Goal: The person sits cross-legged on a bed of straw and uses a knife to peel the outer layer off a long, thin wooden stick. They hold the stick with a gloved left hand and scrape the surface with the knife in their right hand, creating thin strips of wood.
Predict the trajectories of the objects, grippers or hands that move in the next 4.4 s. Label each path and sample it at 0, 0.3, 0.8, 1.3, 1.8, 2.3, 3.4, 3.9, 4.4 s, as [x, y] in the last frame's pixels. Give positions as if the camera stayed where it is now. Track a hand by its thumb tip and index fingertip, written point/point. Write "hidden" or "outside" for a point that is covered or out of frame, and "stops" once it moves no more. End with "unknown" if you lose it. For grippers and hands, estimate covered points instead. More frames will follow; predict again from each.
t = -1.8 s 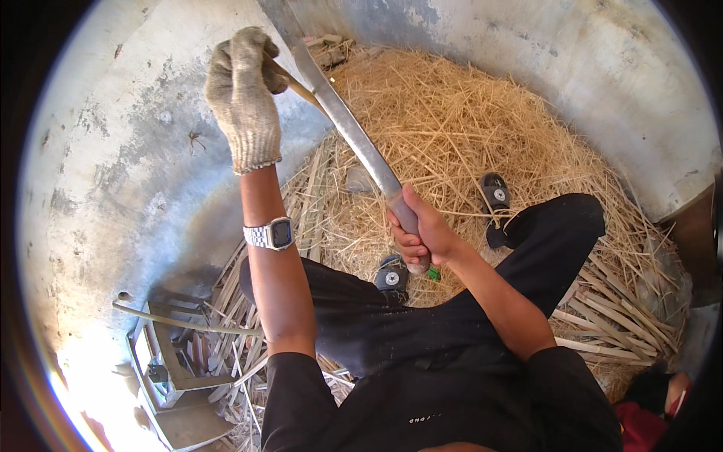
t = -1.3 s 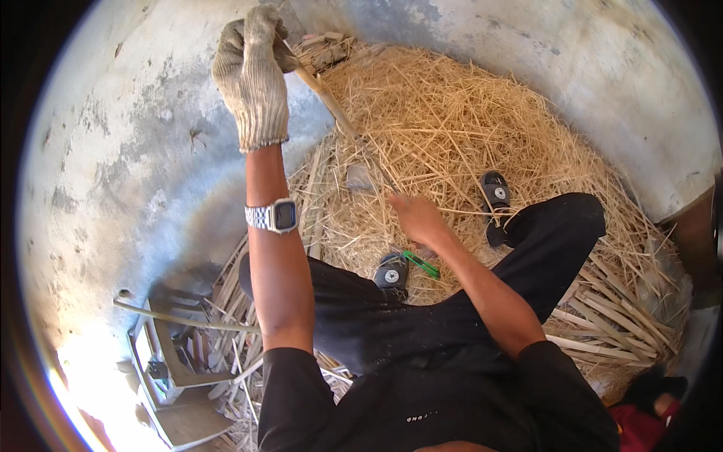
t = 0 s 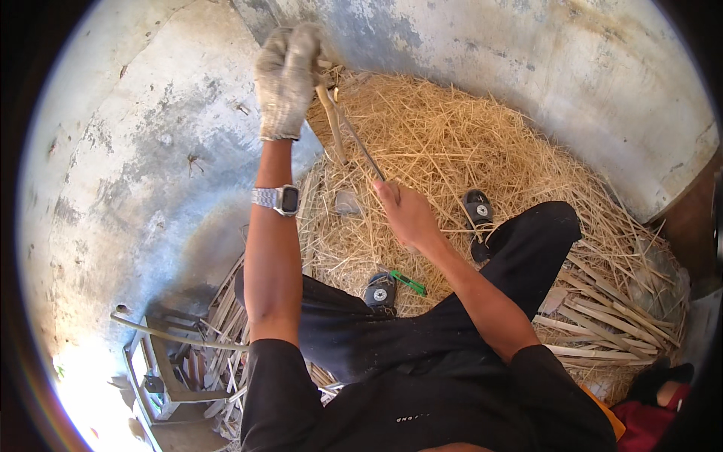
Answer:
long machete knife: [364, 151] [358, 156] [362, 165] [362, 148] [374, 176] [397, 134] [382, 187] [372, 192] [370, 193]
long thin bamboo stick: [327, 104] [319, 106] [318, 121] [310, 111] [310, 116] [339, 102] [329, 110] hidden hidden
left hand: [307, 30]/[309, 44] [303, 34]/[306, 36] [241, 28]/[238, 30] [262, 20]/[276, 20] [261, 13]/[278, 21] [326, 8]/[334, 9] [265, 2]/[288, 15] unknown
right hand: [377, 181]/[389, 212] [364, 168]/[384, 201] [388, 216]/[397, 241] [384, 193]/[388, 218] [393, 190]/[402, 229] [400, 167]/[400, 196] [387, 199]/[401, 225] [388, 223]/[402, 236] [415, 217]/[400, 251]

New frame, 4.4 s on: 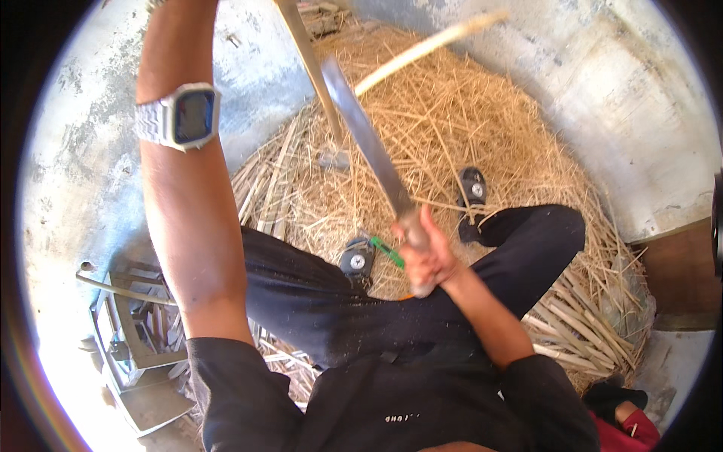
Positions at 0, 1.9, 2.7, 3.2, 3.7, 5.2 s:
long machete knife: [376, 158] [366, 162] [361, 165] [359, 160] [356, 162] [339, 156]
long thin bamboo stick: hidden hidden hidden [291, 33] [275, 57] [256, 82]
right hand: [424, 196]/[400, 232] [389, 174]/[383, 209] [358, 189]/[370, 195] [351, 178]/[367, 189] [363, 211]/[371, 215] [349, 200]/[356, 201]

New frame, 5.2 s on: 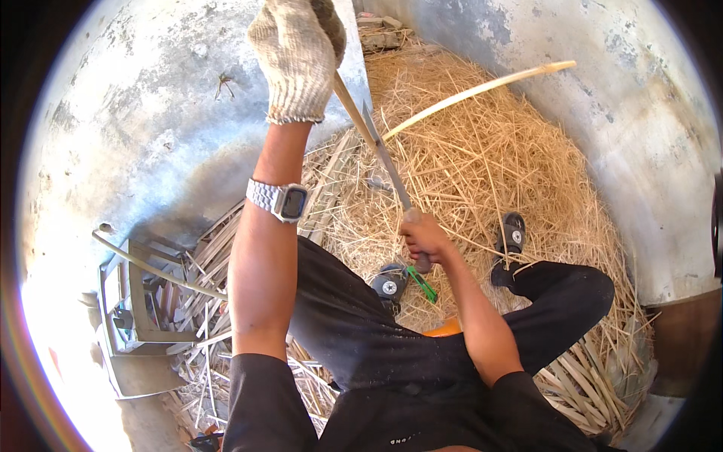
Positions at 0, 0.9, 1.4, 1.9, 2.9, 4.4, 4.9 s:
long machete knife: [395, 181] [472, 58] [507, 73] [414, 176] [411, 144] [404, 192] [408, 185]
long thin bamboo stick: [345, 97] [343, 78] [343, 89] [365, 88] [371, 95] [344, 103] [370, 89]
left hand: outside/[311, 9] outside outside outside outside outside/[286, 1] outside
right hand: [398, 227]/[405, 230] [430, 75]/[439, 83] [448, 89]/[459, 110] [418, 224]/[425, 223] [424, 170]/[439, 171] [403, 217]/[410, 223] [408, 227]/[418, 225]

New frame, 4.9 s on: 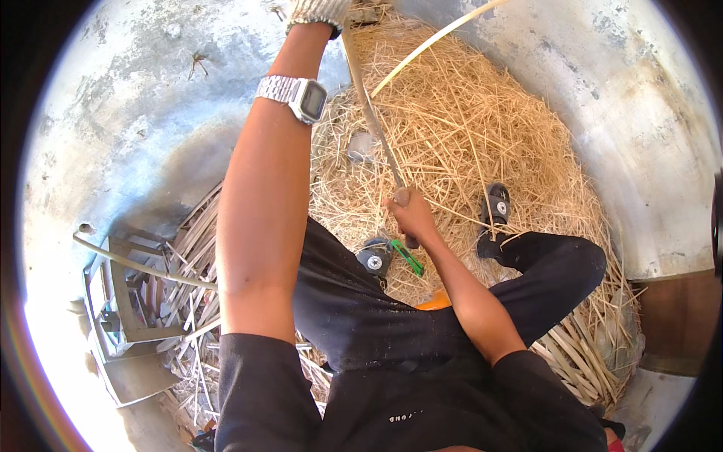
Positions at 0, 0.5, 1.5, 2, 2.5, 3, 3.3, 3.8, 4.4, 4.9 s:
long machete knife: [390, 158] [411, 104] [387, 151] [387, 157] [392, 182] [394, 193] [402, 176] [402, 167] [375, 148] [465, 113]
long thin bamboo stick: [351, 56] [392, 95] [315, 69] [331, 79] [346, 89] [368, 97] [360, 96] [341, 89] [306, 103] [307, 112]
right hand: [391, 201]/[401, 199] [446, 127]/[458, 123] [391, 172]/[397, 172] [409, 208]/[418, 204] [403, 226]/[418, 228] [404, 250]/[408, 250] [414, 216]/[427, 215] [435, 198]/[442, 188] [399, 217]/[405, 214] [422, 177]/[427, 182]

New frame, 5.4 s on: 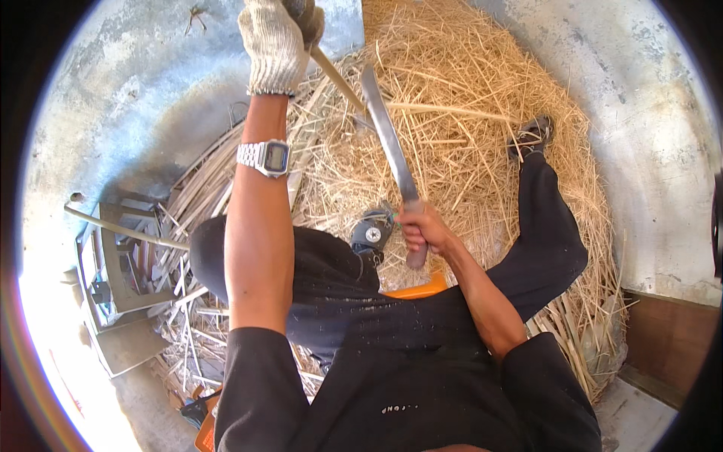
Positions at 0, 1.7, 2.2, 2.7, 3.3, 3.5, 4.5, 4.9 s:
long machete knife: [395, 158] [445, 107] [410, 133] [410, 136] [432, 134] [429, 113] [414, 137] [424, 137]
long thin bamboo stick: [324, 63] hidden [376, 56] [403, 61] [425, 54] [433, 85] [397, 53] [428, 72]
right hand: [397, 206]/[406, 212] [421, 155]/[427, 172] [412, 180]/[424, 190] [407, 180]/[417, 182] [433, 177]/[447, 193] [425, 144]/[424, 163] [418, 174]/[422, 183] [418, 185]/[420, 193]

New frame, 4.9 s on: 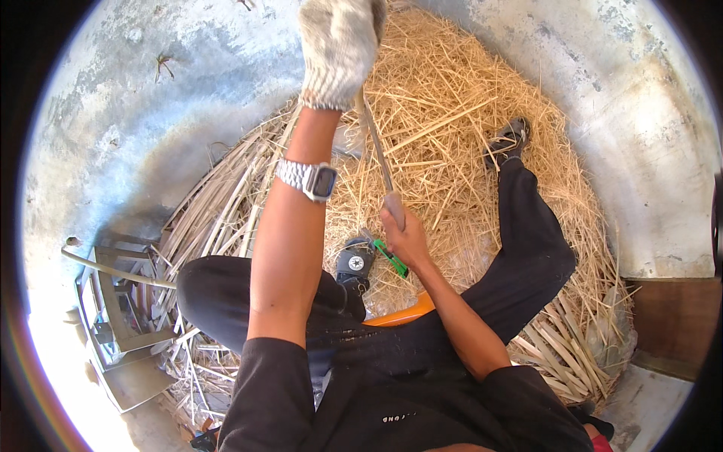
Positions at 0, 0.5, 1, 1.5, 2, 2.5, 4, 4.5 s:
long machete knife: [382, 164] [376, 132] [374, 142] [369, 156] [373, 174] [375, 167] [384, 162] [398, 144]
long thin bamboo stick: [360, 104] [331, 74] [280, 75] [289, 76] [333, 76] [354, 86] [332, 68] [337, 69]
left hand: outside/[367, 2] outside/[291, 15] [170, 19]/[223, 45] [195, 3]/[235, 32] outside outside/[339, 13] outside outside
right hand: [381, 213]/[387, 220] [421, 176]/[394, 189] [382, 194]/[386, 187] [380, 215]/[391, 214] [366, 221]/[375, 232] [368, 227]/[379, 242] [390, 227]/[392, 227] [398, 204]/[396, 209]

